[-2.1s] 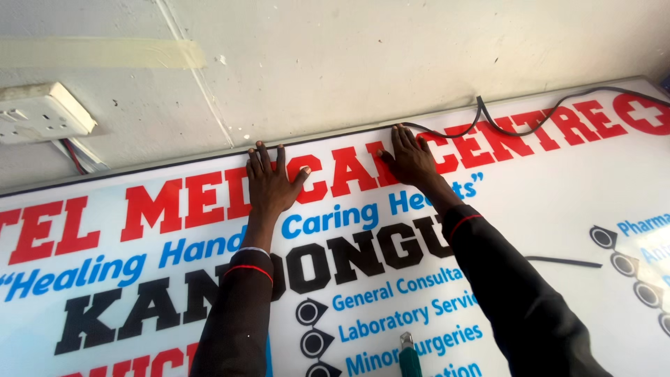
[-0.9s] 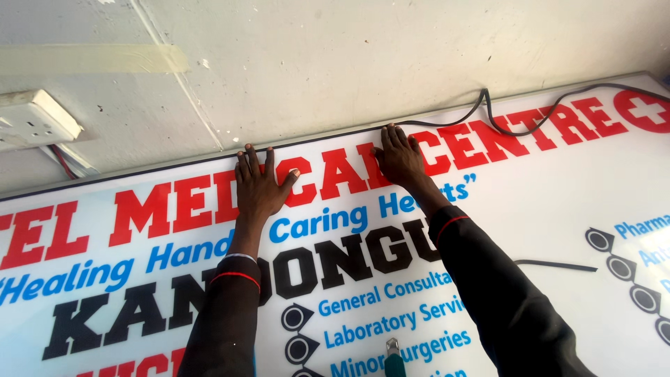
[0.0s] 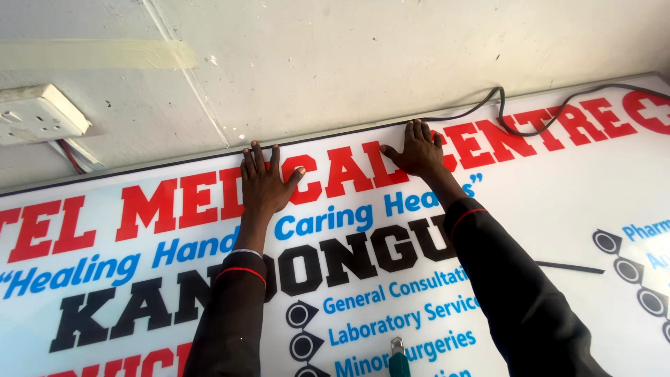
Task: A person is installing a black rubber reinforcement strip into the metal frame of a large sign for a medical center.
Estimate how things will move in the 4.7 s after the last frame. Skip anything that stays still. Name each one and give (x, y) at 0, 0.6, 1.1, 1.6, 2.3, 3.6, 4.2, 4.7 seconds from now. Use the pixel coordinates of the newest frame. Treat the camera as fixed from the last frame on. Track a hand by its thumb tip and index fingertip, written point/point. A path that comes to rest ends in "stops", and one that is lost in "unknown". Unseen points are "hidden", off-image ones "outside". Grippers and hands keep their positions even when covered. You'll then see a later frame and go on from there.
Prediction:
right hand: (382, 145)/(409, 123) (383, 148)/(400, 128) (388, 144)/(417, 122) (401, 148)/(425, 124) (402, 140)/(423, 123) (410, 141)/(430, 121) (416, 140)/(437, 121) (415, 138)/(436, 120)

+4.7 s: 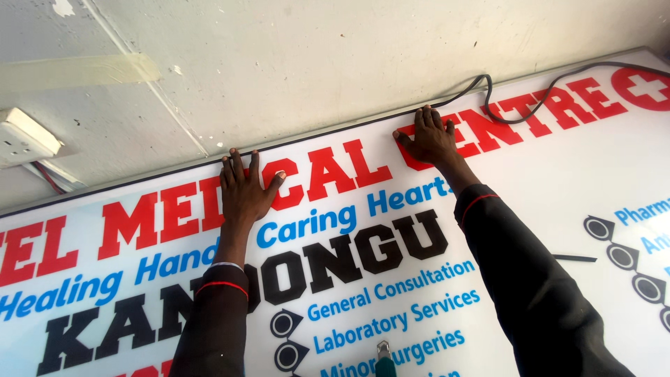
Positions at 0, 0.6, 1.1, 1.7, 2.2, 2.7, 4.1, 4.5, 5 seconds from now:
left hand: (285, 175)/(256, 154) (286, 175)/(256, 154) (284, 174)/(256, 155) (283, 175)/(258, 155) (286, 172)/(259, 153) (285, 173)/(258, 154) (366, 274)/(359, 238) (380, 274)/(362, 241) (396, 256)/(358, 226)
right hand: (396, 132)/(417, 112) (392, 134)/(412, 114) (331, 154)/(358, 124) (343, 153)/(358, 129) (341, 150)/(354, 126) (344, 153)/(356, 127) (419, 245)/(417, 216) (432, 299)/(433, 263) (444, 298)/(439, 260)

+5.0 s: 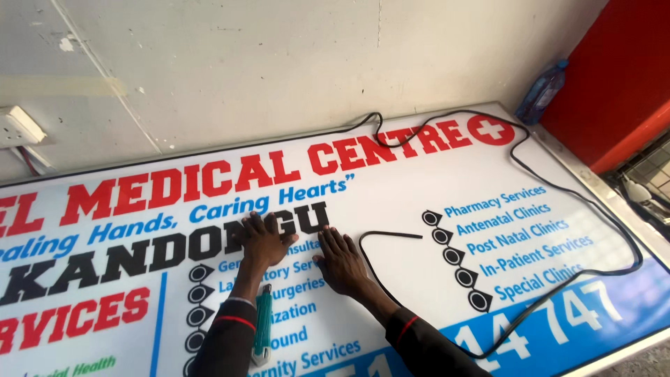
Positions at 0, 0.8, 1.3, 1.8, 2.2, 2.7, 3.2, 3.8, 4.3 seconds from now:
long black rubber strip: (390, 147) (392, 147) (392, 147) (387, 148) (384, 152) (386, 154) (414, 156) (424, 168) (425, 168)
left hand: (294, 235)/(271, 214) (298, 234)/(272, 213) (298, 233)/(272, 215) (296, 223)/(270, 209) (343, 189)/(322, 175) (365, 154)/(346, 139) (364, 151)/(346, 137) (360, 157)/(346, 136) (359, 159)/(345, 134)
right hand: (313, 258)/(319, 235) (382, 277)/(380, 254) (419, 241)/(418, 223) (456, 209)/(450, 189) (457, 188)/(459, 171) (378, 163)/(373, 143) (411, 147)/(405, 134) (356, 154)/(340, 136) (349, 150)/(339, 135)

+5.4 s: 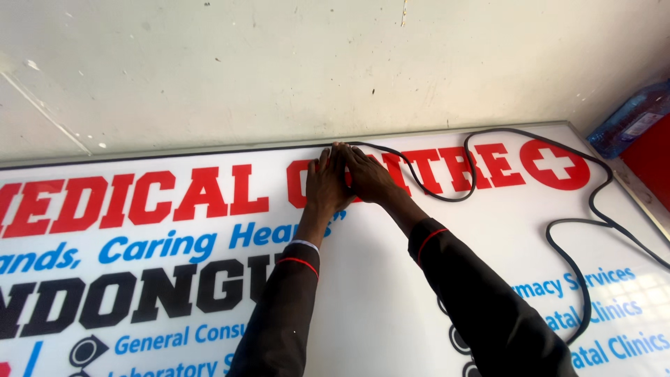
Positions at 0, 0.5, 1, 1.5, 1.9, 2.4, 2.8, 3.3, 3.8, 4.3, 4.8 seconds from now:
long black rubber strip: (450, 200) (453, 200) (453, 200) (451, 201) (452, 200) (449, 199) (451, 200) (450, 201) (451, 199) (451, 199) (467, 195)
right hand: (352, 178)/(340, 145) (345, 169)/(352, 146) (343, 168)/(352, 144) (345, 170)/(351, 146) (343, 167)/(356, 145) (352, 169)/(369, 147) (349, 169)/(362, 147) (347, 169)/(363, 146) (348, 167)/(369, 144) (363, 168)/(377, 151) (419, 164)/(410, 152)

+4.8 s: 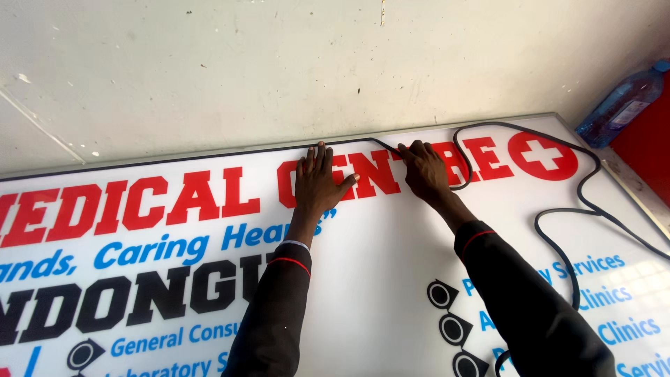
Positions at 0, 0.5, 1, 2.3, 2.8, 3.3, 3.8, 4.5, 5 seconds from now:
long black rubber strip: (454, 188) (463, 182) (466, 180) (458, 183) stops
right hand: (407, 160)/(399, 149) (404, 146)/(390, 142) (400, 148)/(395, 143) (382, 168)/(368, 145) (375, 157)/(369, 140) (384, 169)/(376, 142) (369, 155)/(376, 141) (370, 159)/(379, 143) (370, 159)/(388, 143)

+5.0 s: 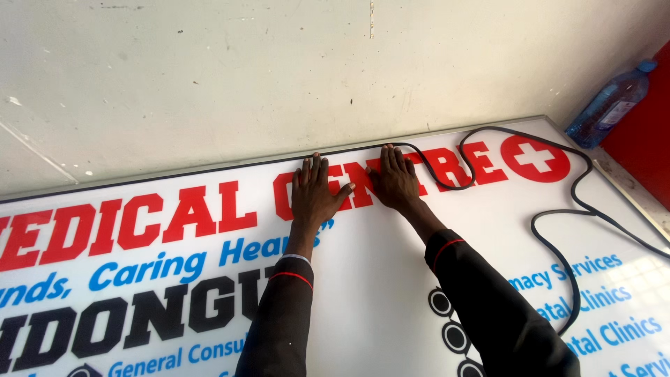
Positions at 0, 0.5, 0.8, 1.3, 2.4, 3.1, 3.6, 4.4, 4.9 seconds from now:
long black rubber strip: (455, 188) (454, 188) (455, 187) (455, 188) (469, 174) (487, 162) stops
right hand: (366, 167)/(383, 150) (362, 166)/(381, 146) (369, 168)/(388, 149) (371, 170)/(385, 150) (435, 167)/(429, 159) (442, 156)/(432, 151) (421, 165)/(406, 152) (391, 163)/(396, 146) (391, 163)/(399, 146)

